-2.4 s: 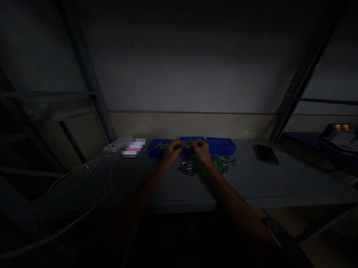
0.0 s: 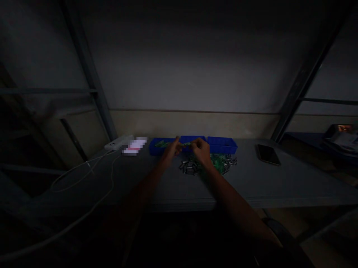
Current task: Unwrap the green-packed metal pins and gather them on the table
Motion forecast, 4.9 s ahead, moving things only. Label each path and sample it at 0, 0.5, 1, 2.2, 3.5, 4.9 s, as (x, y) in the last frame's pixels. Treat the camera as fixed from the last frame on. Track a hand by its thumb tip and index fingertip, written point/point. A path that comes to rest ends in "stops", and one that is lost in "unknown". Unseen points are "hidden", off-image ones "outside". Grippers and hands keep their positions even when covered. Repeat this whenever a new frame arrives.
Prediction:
left hand: (180, 138)/(184, 147) (184, 144)/(182, 142) (184, 147)/(186, 146) (182, 146)/(186, 147) (181, 140)/(184, 148) (182, 143)/(181, 146)

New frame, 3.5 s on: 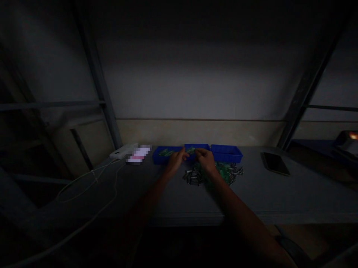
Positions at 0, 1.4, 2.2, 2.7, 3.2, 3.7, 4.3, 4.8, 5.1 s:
green plastic pin packet: (191, 151) (187, 154) (188, 154) (187, 157) (189, 157) (193, 153) (189, 153) (191, 157) (192, 157)
left hand: (185, 148)/(188, 157) (186, 152)/(185, 155) (182, 146)/(187, 160) (185, 154)/(184, 158) (188, 158)/(186, 155) (186, 154)/(188, 156) (187, 153)/(186, 154) (187, 157)/(188, 156) (185, 159)/(189, 156)

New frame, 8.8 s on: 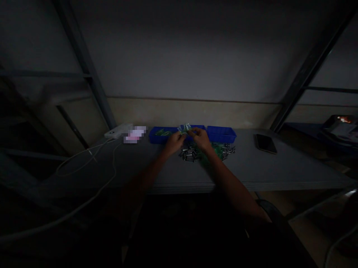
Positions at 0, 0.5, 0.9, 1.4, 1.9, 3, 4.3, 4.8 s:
green plastic pin packet: (185, 130) (182, 129) (181, 129) (180, 131) (187, 129) (163, 122) hidden hidden
left hand: (186, 136)/(185, 139) (185, 131)/(184, 131) (184, 131)/(184, 132) (182, 133)/(182, 128) (180, 133)/(184, 131) (162, 124)/(163, 121) (178, 133)/(179, 130) (185, 138)/(184, 128)
right hand: (188, 131)/(188, 133) (187, 131)/(186, 132) (185, 130)/(189, 133) (188, 126)/(188, 132) (189, 129)/(190, 133) (194, 133)/(188, 137) (192, 135)/(190, 137) (193, 147)/(194, 141)

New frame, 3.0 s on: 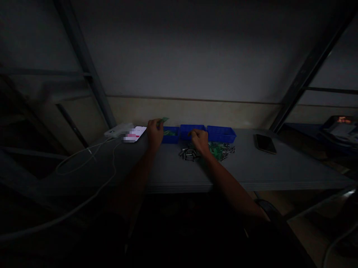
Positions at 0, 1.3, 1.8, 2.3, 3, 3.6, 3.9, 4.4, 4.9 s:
green plastic pin packet: hidden hidden hidden (190, 132) (188, 132) (184, 128) (186, 131) (184, 128) (184, 136)
left hand: (162, 123)/(162, 121) (177, 133)/(179, 130) (185, 137)/(184, 127) (188, 135)/(186, 140) (187, 133)/(184, 136) (182, 130)/(180, 131) (183, 132)/(182, 133) (180, 130)/(181, 130) (180, 131)/(181, 130)
right hand: (193, 133)/(187, 136) (192, 134)/(190, 137) (193, 146)/(193, 140) (194, 131)/(194, 133) (192, 126)/(194, 132) (189, 124)/(189, 131) (194, 121)/(190, 129) (190, 123)/(187, 132) unknown

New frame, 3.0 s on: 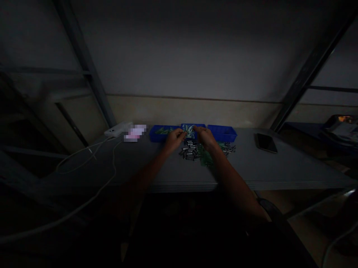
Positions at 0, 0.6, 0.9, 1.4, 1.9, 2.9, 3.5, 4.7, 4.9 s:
green plastic pin packet: (189, 131) (185, 127) (186, 131) (185, 127) (185, 135) (182, 129) (189, 134) (187, 127) (181, 131)
left hand: (187, 133)/(185, 136) (182, 129)/(181, 131) (184, 131)/(183, 132) (181, 130)/(181, 129) (181, 131)/(182, 130) (182, 131)/(181, 129) (183, 137)/(186, 136) (183, 131)/(185, 132) (177, 123)/(184, 133)

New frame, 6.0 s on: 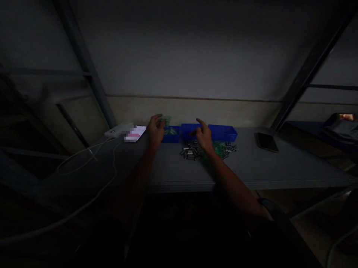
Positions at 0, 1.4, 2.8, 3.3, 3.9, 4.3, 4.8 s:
left hand: (165, 122)/(163, 116) (170, 131)/(169, 134) (180, 132)/(181, 134) (187, 134)/(187, 135) (188, 133)/(187, 136) (186, 131)/(185, 135) (186, 133)/(184, 134)
right hand: (198, 129)/(195, 120) (198, 131)/(196, 129) unknown

